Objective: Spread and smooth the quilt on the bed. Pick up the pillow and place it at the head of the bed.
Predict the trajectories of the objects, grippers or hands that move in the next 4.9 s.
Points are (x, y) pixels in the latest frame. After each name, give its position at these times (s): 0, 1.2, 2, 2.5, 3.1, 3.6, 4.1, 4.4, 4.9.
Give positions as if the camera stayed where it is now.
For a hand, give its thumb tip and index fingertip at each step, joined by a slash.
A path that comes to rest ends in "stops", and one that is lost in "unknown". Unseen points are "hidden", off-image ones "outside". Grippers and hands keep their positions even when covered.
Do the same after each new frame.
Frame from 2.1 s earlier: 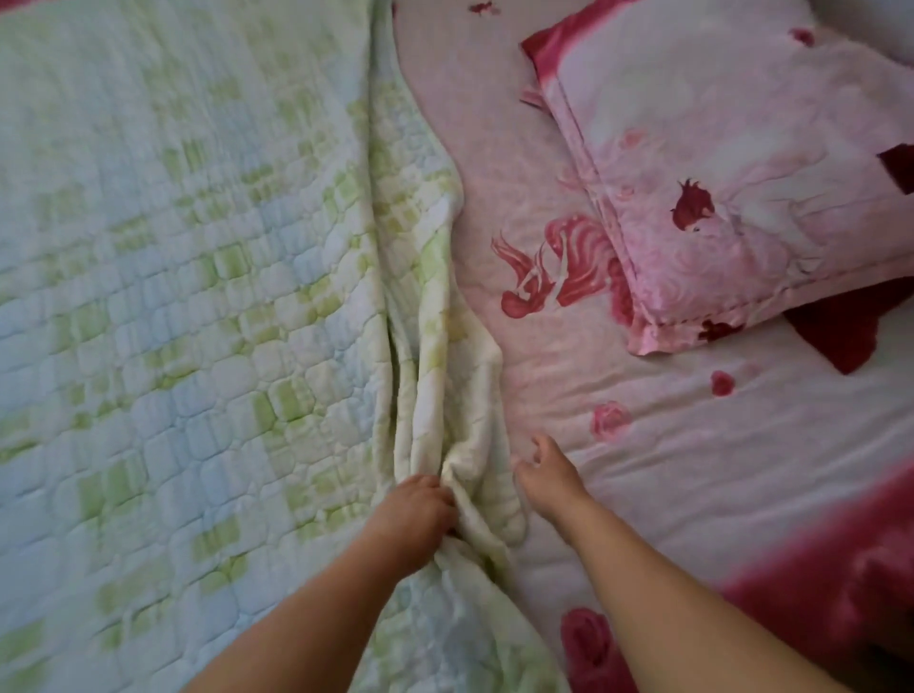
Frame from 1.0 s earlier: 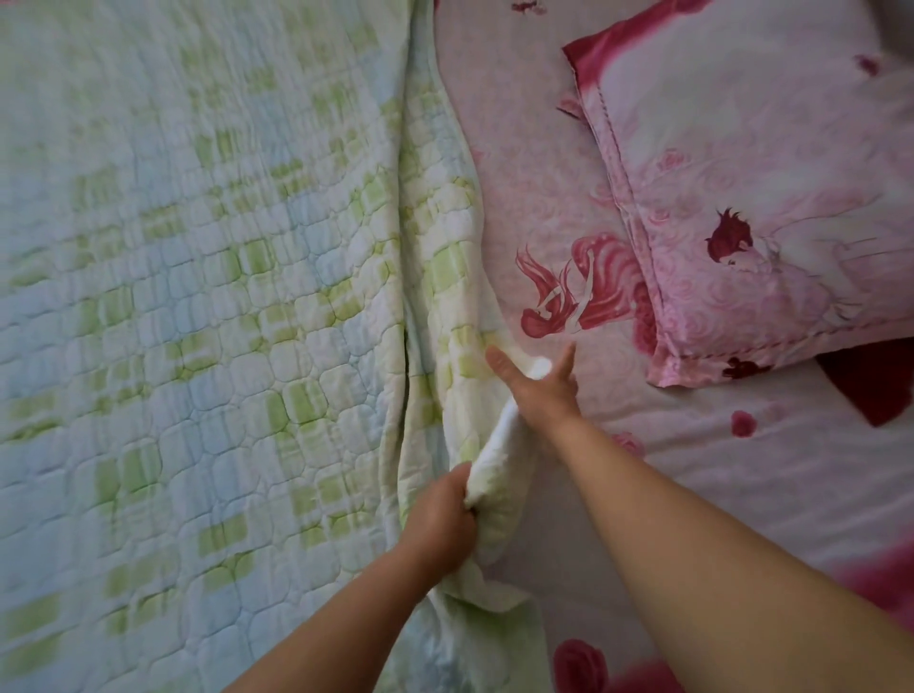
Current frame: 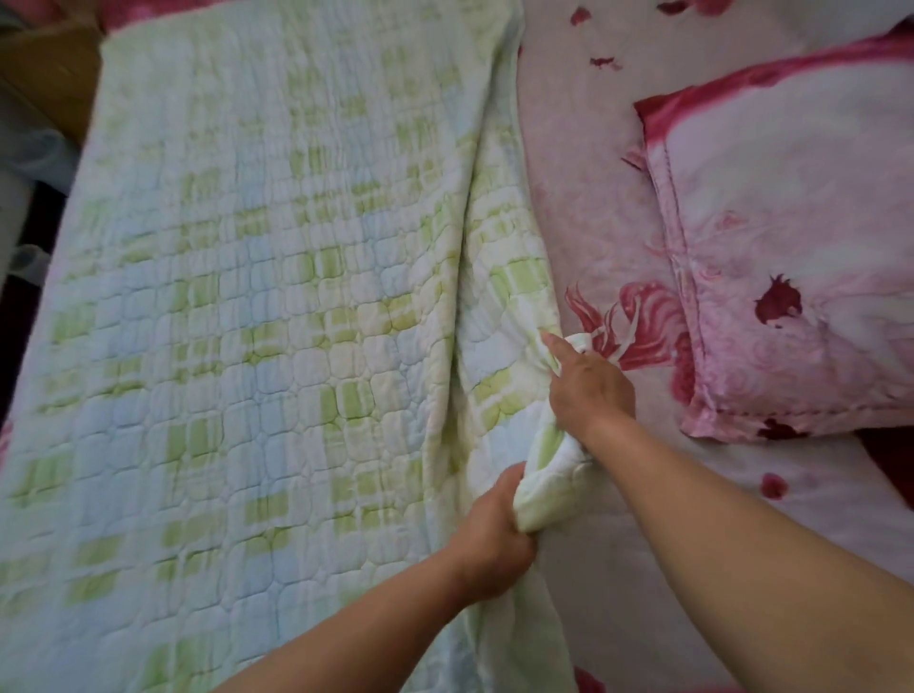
green and blue checked quilt: (286, 293) (489, 338) (539, 378) (594, 381) (628, 409) (603, 298) (374, 254) stops
pink rose-print pillow: (807, 243) (807, 243) (807, 243) (807, 243) (807, 243) (807, 243) (807, 243) (807, 243) (828, 250)
left hand: (537, 526)/(547, 469) (742, 595)/(711, 515) (730, 631)/(712, 563) (817, 646)/(823, 636) outside/(895, 678) (877, 574)/(866, 543) (805, 479)/(782, 455) (853, 367)/(814, 343) outside/(859, 270)
right hand: (565, 365)/(547, 323) (763, 458)/(740, 417) (846, 585)/(825, 548) (903, 565)/(910, 554) outside outside/(908, 535) outside outside outside

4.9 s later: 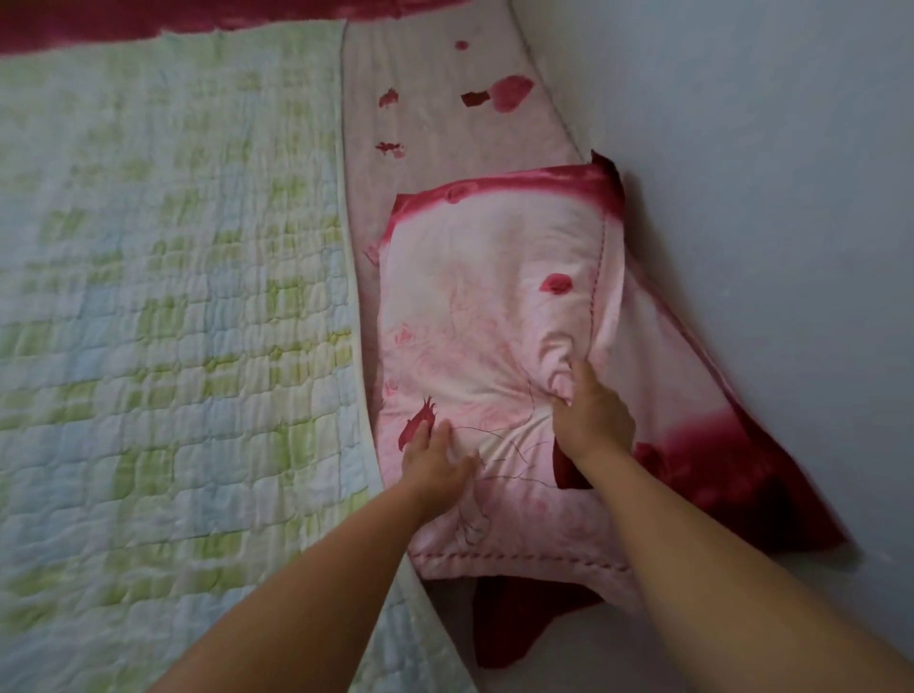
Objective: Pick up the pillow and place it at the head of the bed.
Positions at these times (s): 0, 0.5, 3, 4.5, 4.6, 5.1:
pink rose-print pillow: (500, 372) (607, 372) (546, 347) (560, 356) (560, 353) (554, 348)
left hand: (475, 446)/(444, 415) (551, 451)/(511, 419) (428, 421)/(433, 412) (503, 370)/(463, 385) (504, 371)/(463, 386) (507, 364)/(457, 381)
right hand: (561, 390)/(571, 362) (734, 357)/(750, 332) (378, 318)/(392, 284) (602, 315)/(616, 313) (598, 314)/(610, 320) (594, 293)/(637, 296)

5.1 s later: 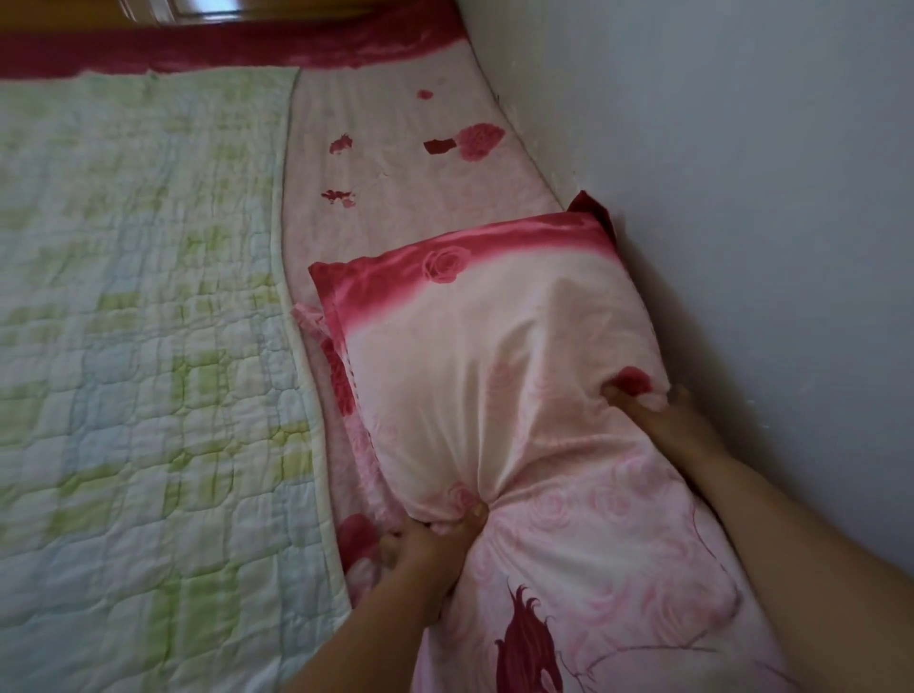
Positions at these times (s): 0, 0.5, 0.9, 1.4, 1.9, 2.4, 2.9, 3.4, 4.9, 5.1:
pink rose-print pillow: (550, 464) (539, 468) (534, 467) (530, 471) (536, 471) (534, 472) (476, 505) outside hidden hidden
pink rose-print pillow: (766, 505) (766, 505) (766, 505) (784, 540) (775, 538) (757, 537) outside hidden hidden hidden
left hand: (483, 496)/(412, 511) (483, 502)/(421, 513) (486, 504)/(418, 514) (489, 502)/(415, 512) (479, 505)/(409, 515) (476, 508)/(407, 518) (417, 529)/(428, 548) outside unknown
right hand: (603, 390)/(656, 387) (590, 408)/(657, 398) (597, 409)/(655, 410) (577, 407)/(628, 423) (581, 405)/(642, 396) (579, 405)/(640, 414) (523, 382)/(589, 394) unknown

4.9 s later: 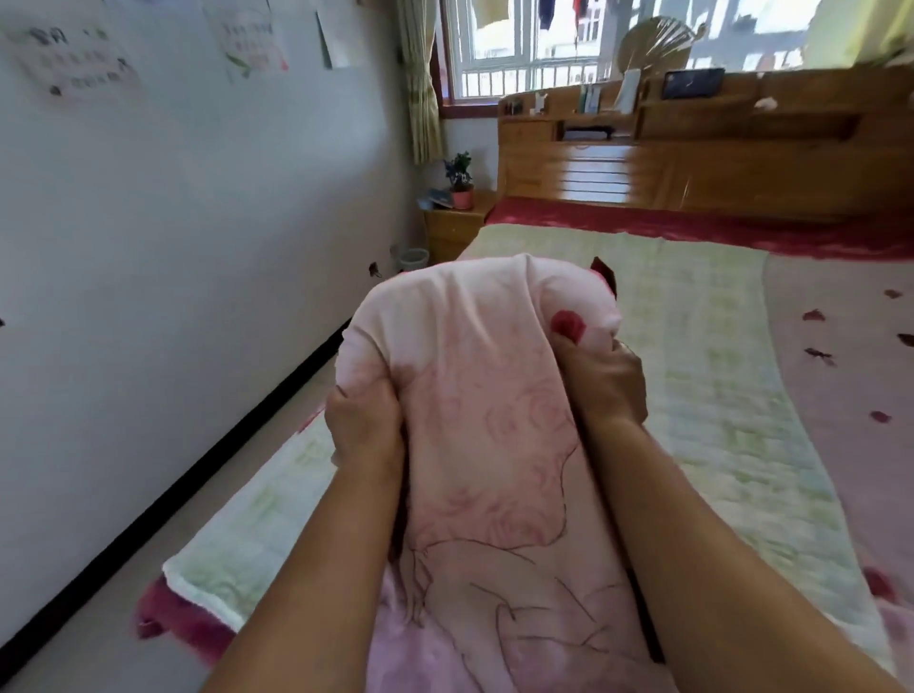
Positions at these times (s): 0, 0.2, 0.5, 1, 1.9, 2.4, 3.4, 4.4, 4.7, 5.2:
pink rose-print pillow: (486, 443) (358, 406) (273, 395) (131, 427) outside (10, 308) (246, 208) (381, 150) (427, 136) (480, 143)
left hand: (372, 364)/(360, 382) (266, 320)/(273, 347) (179, 317)/(180, 340) (14, 383)/(14, 392) outside outside (229, 169)/(231, 176) (375, 119)/(379, 126) (422, 102)/(424, 108) (489, 118)/(490, 122)
right hand: (556, 315)/(578, 345) (430, 304)/(461, 337) (341, 298)/(381, 328) (181, 310)/(232, 340) (24, 292)/(78, 319) (44, 240)/(75, 268) (273, 165)/(297, 189) (407, 120)/(417, 139) (457, 114)/(464, 134) (507, 121)/(511, 142)

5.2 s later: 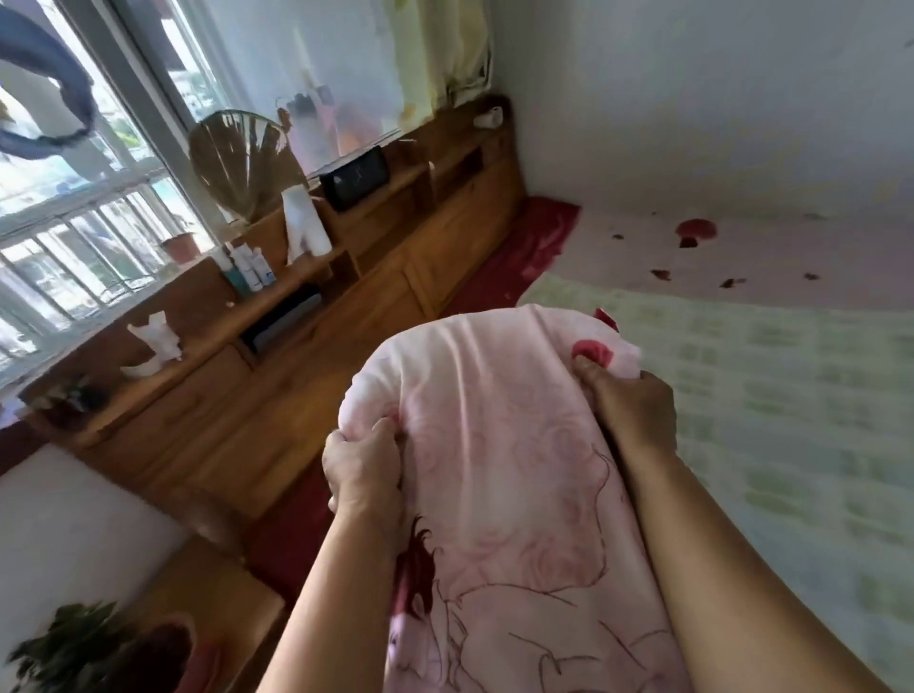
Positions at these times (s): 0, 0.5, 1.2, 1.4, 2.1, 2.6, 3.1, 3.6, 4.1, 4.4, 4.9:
pink rose-print pillow: (500, 479) (541, 431) (654, 499) (654, 499) (644, 513) (641, 507) (646, 513) (651, 513) (633, 492) (568, 437) (424, 353)
pink rose-print pillow: hidden hidden (604, 389) (603, 392) (627, 501) stops
left hand: (392, 411)/(376, 421) (475, 339)/(470, 349) (614, 447)/(589, 430) (605, 472)/(585, 451) (586, 513)/(547, 505) (563, 501)/(556, 504) (567, 500)/(544, 509) (579, 510)/(552, 507) (570, 498)/(549, 475) (510, 444)/(486, 418) (373, 355)/(363, 346)
right hand: (576, 347)/(595, 380) (645, 341)/(663, 385) (716, 480)/(744, 508) (710, 516)/(717, 534) (692, 534)/(764, 570) (708, 502)/(738, 547) (772, 478)/(772, 523) (743, 468)/(768, 498) (715, 439)/(760, 447) (652, 367)/(682, 365) (494, 285)/(525, 288)

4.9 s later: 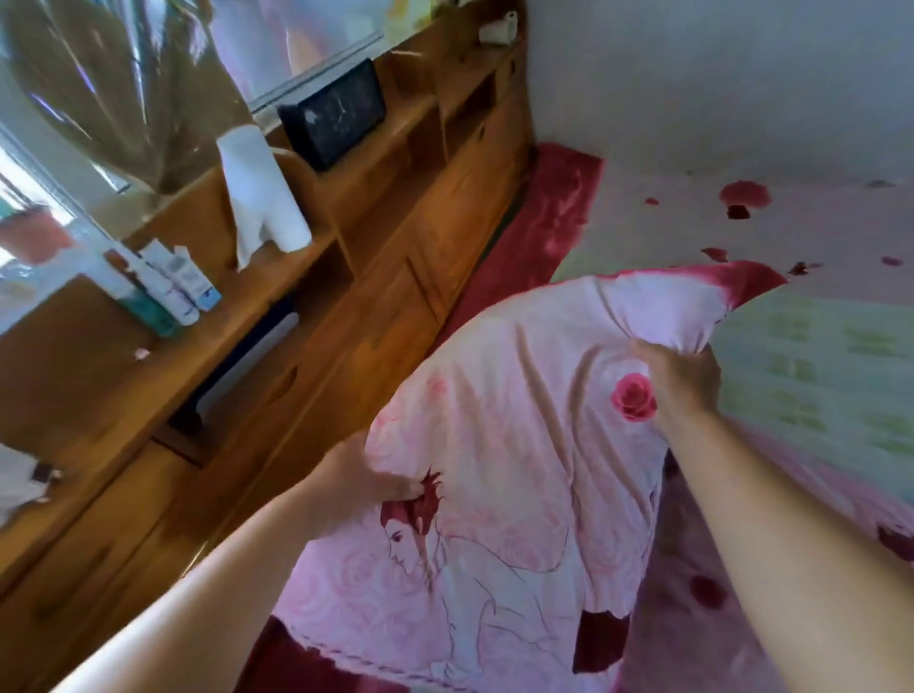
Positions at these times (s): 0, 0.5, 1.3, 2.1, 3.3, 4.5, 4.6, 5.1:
pink rose-print pillow: (514, 457) (448, 481) (460, 502) (444, 517) (445, 519) (444, 512) stops
left hand: (427, 473)/(390, 433) (361, 520)/(351, 502) (364, 555)/(331, 543) (333, 550)/(311, 546) (358, 547)/(335, 512) (380, 513)/(364, 481) (393, 549)/(375, 520) (363, 526)/(340, 511)
right hand: (634, 335)/(671, 333) (524, 456)/(561, 454) (480, 588)/(535, 601) (470, 587)/(483, 599) (487, 568)/(519, 538) (424, 530)/(438, 494) (412, 574)/(421, 535) (404, 562)/(408, 531)

